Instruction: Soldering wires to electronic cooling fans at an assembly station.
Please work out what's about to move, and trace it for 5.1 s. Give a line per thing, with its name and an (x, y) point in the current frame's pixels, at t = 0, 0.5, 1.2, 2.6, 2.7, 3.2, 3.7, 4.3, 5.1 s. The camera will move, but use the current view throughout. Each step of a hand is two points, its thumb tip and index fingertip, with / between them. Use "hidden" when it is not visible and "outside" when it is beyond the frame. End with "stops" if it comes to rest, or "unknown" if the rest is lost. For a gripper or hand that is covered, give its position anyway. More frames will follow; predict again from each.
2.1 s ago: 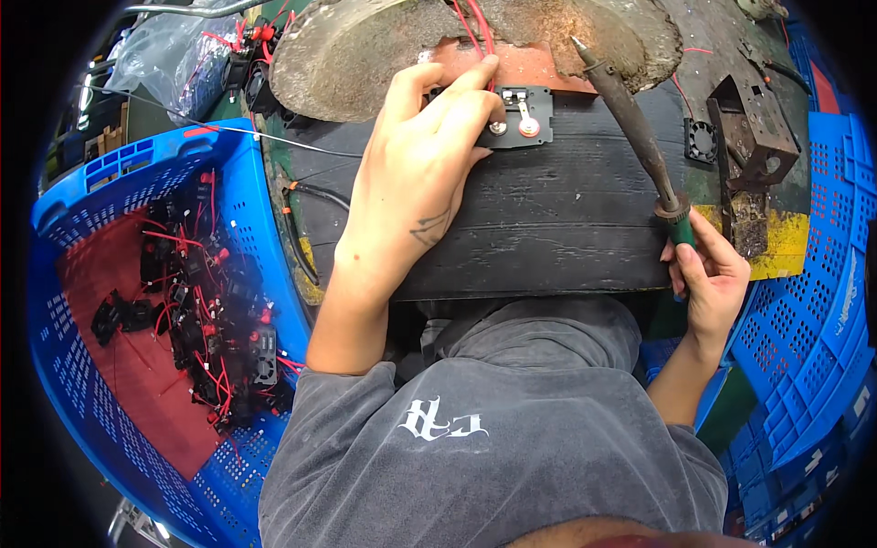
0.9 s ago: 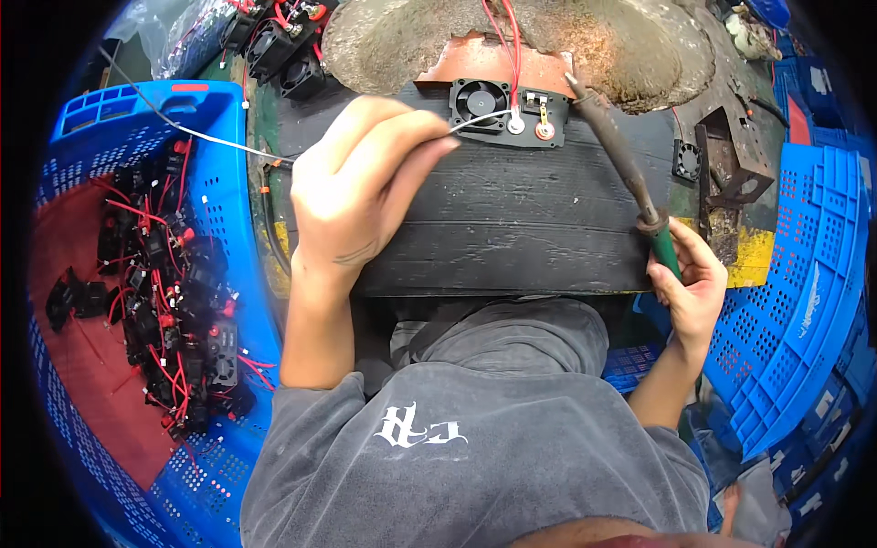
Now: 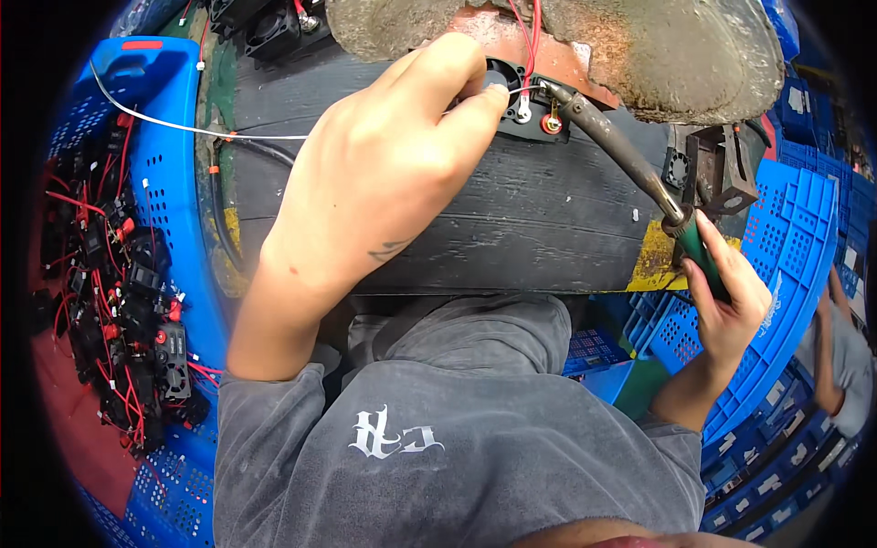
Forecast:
soldering iron with green handle: (650, 184) (658, 178) (668, 175) (670, 184) (670, 184) (679, 192) (676, 188) (674, 189) (681, 186)
silver solder wire: (267, 137) (272, 139) (286, 126) (304, 124) (304, 123) (278, 111) (273, 98) (282, 107) (285, 107)
left hand: (455, 122)/(497, 93) (480, 131)/(536, 95) (494, 123)/(538, 92) (485, 116)/(519, 85) (482, 115)/(516, 84) (469, 104)/(500, 74) (468, 96)/(507, 71) (473, 102)/(516, 79) (480, 102)/(519, 84)
right hand: (690, 263)/(703, 219) (699, 259)/(712, 212) (713, 252)/(723, 201) (719, 259)/(726, 210) (717, 260)/(725, 210) (724, 269)/(733, 222) (719, 261)/(726, 211) (719, 261)/(726, 209) (728, 260)/(734, 207)

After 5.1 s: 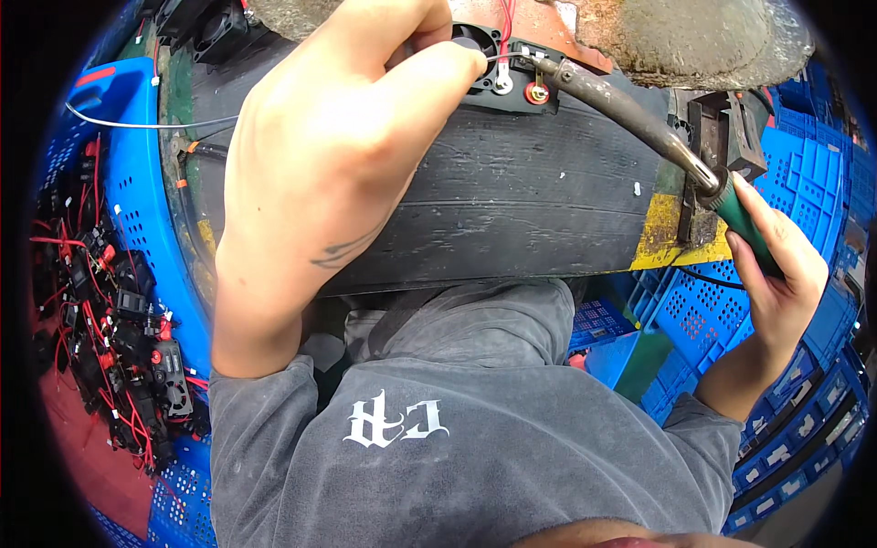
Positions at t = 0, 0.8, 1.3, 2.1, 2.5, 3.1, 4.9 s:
silver solder wire: (217, 122) (218, 120) (229, 120) (230, 114) (235, 113) (242, 111) (248, 109)
left hand: (444, 77)/(486, 51) (466, 82)/(505, 55) (478, 83)/(508, 54) (478, 83)/(509, 54) unknown

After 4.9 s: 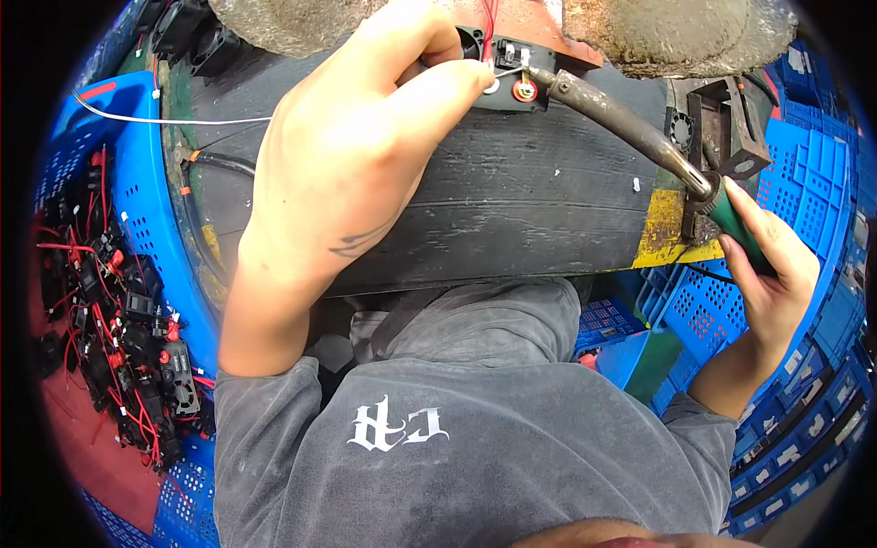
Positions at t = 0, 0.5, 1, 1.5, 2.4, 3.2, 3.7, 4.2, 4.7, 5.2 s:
soldering iron with green handle: (678, 164) (679, 150) (681, 163) (681, 162) (682, 159) (655, 171) (626, 167) (620, 158) (607, 159) (603, 149)
silver solder wire: (238, 122) (239, 120) (241, 119) (242, 118) (227, 119) (210, 91) stops
black fan assembly with red wires: (499, 75) (499, 75) (499, 75) (499, 75) (499, 75) (499, 75) (470, 69) (474, 106) (154, 297) outside
right hand: (728, 238)/(733, 182) (728, 226)/(733, 172) (729, 234)/(736, 179) (730, 233)/(736, 176) (731, 230)/(736, 175) (676, 251)/(693, 201) (641, 237)/(653, 189) (638, 229)/(650, 180) (634, 228)/(640, 181) (632, 226)/(639, 179)

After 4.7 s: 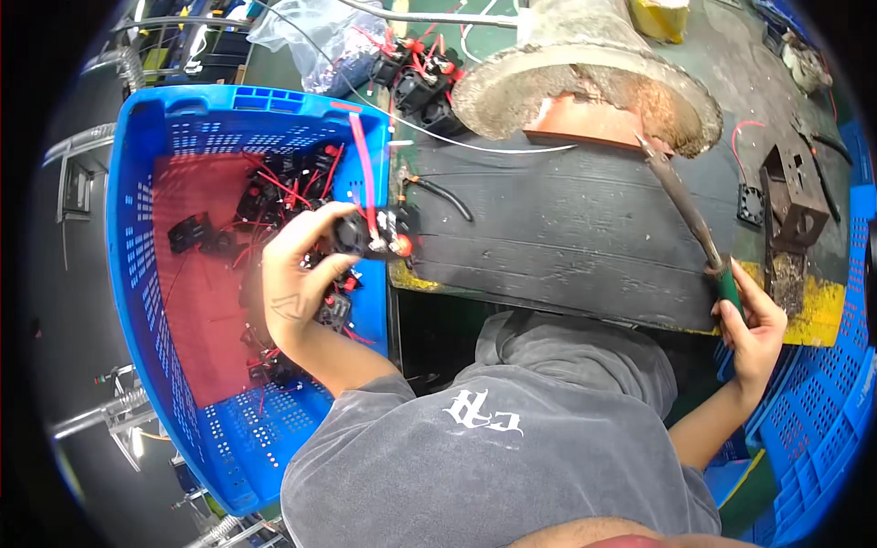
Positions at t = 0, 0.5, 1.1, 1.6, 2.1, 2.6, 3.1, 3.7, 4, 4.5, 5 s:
soldering iron with green handle: (704, 240) (700, 231) (702, 237) (704, 237) (711, 232) (711, 227) (678, 224) (670, 254) (671, 243) (722, 254) (753, 263)
black fan assembly with red wires: (373, 233) (418, 65) (478, 45) (491, 45) stops
black fan assembly with red wires: hidden hidden hidden hidden hidden (311, 257) (328, 263) (315, 245) (262, 238) (338, 266) (571, 203)
left hand: (357, 261)/(350, 209) (413, 91)/(389, 61) (477, 60)/(458, 35) (495, 50)/(471, 30) (481, 61)/(462, 40) (301, 239)/(294, 226) (338, 277)/(328, 238) (302, 248)/(293, 231) (245, 246)/(232, 243) (327, 282)/(286, 271) (528, 204)/(546, 188)
right hand: (723, 303)/(732, 260) (722, 301)/(731, 258) (722, 303)/(731, 259) (723, 303)/(732, 259) (729, 298)/(738, 256) (733, 307)/(737, 288) (733, 318)/(707, 327) (700, 400)/(707, 342) (737, 358)/(708, 281) (781, 361)/(762, 292) (786, 356)/(786, 297)

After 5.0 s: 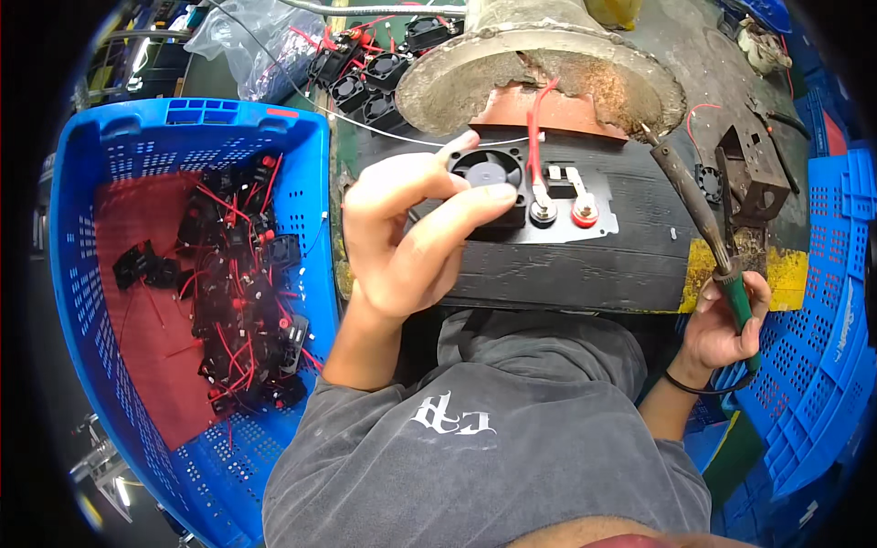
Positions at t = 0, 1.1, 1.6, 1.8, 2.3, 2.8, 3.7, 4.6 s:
soldering iron with green handle: (714, 240) (718, 240) (713, 241) (712, 240) (715, 246) (715, 247) (696, 223) (702, 223)
silver solder wire: (377, 132) (377, 132) (377, 132) (377, 132) (377, 132) (331, 173) (392, 146) (398, 151)
black fan assembly with red wires: (532, 199) (547, 156) stops
left hand: (483, 202)/(504, 184) (519, 179)/(524, 152) (534, 182)/(535, 154) (535, 181)/(536, 148) (467, 180)/(472, 157) (426, 176)/(429, 162) (503, 168)/(518, 140) (494, 160)/(521, 138)
right hand: (757, 326)/(750, 270) (761, 326)/(754, 273) (759, 322)/(746, 271) (759, 321)/(747, 269) (759, 324)/(749, 270) (760, 324)/(749, 270) (771, 286)/(737, 241) (780, 280)/(743, 231)

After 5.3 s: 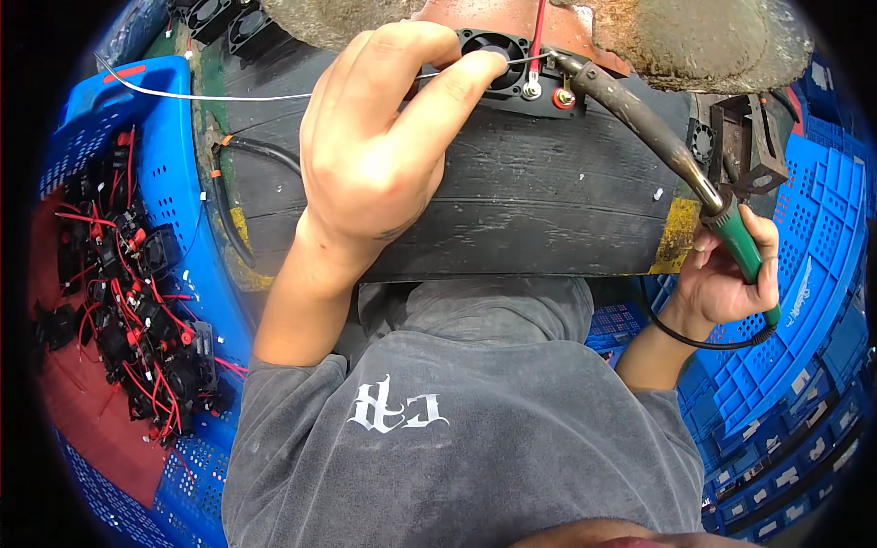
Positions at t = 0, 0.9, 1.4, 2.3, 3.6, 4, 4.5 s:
soldering iron with green handle: (696, 178) (699, 176) (699, 179) (702, 170) (704, 166) (709, 172) (715, 177)
left hand: (437, 80)/(486, 52) (434, 81)/(489, 54) (429, 87)/(484, 55) (459, 82)/(517, 52) (436, 85)/(497, 54) (452, 98)/(485, 54) (442, 79)/(484, 51)
right hand: (779, 271)/(743, 206) (783, 268)/(745, 201) (787, 270)/(747, 203) (785, 258)/(749, 192) (789, 250)/(749, 186) (793, 256)/(756, 192) (801, 260)/(760, 193)

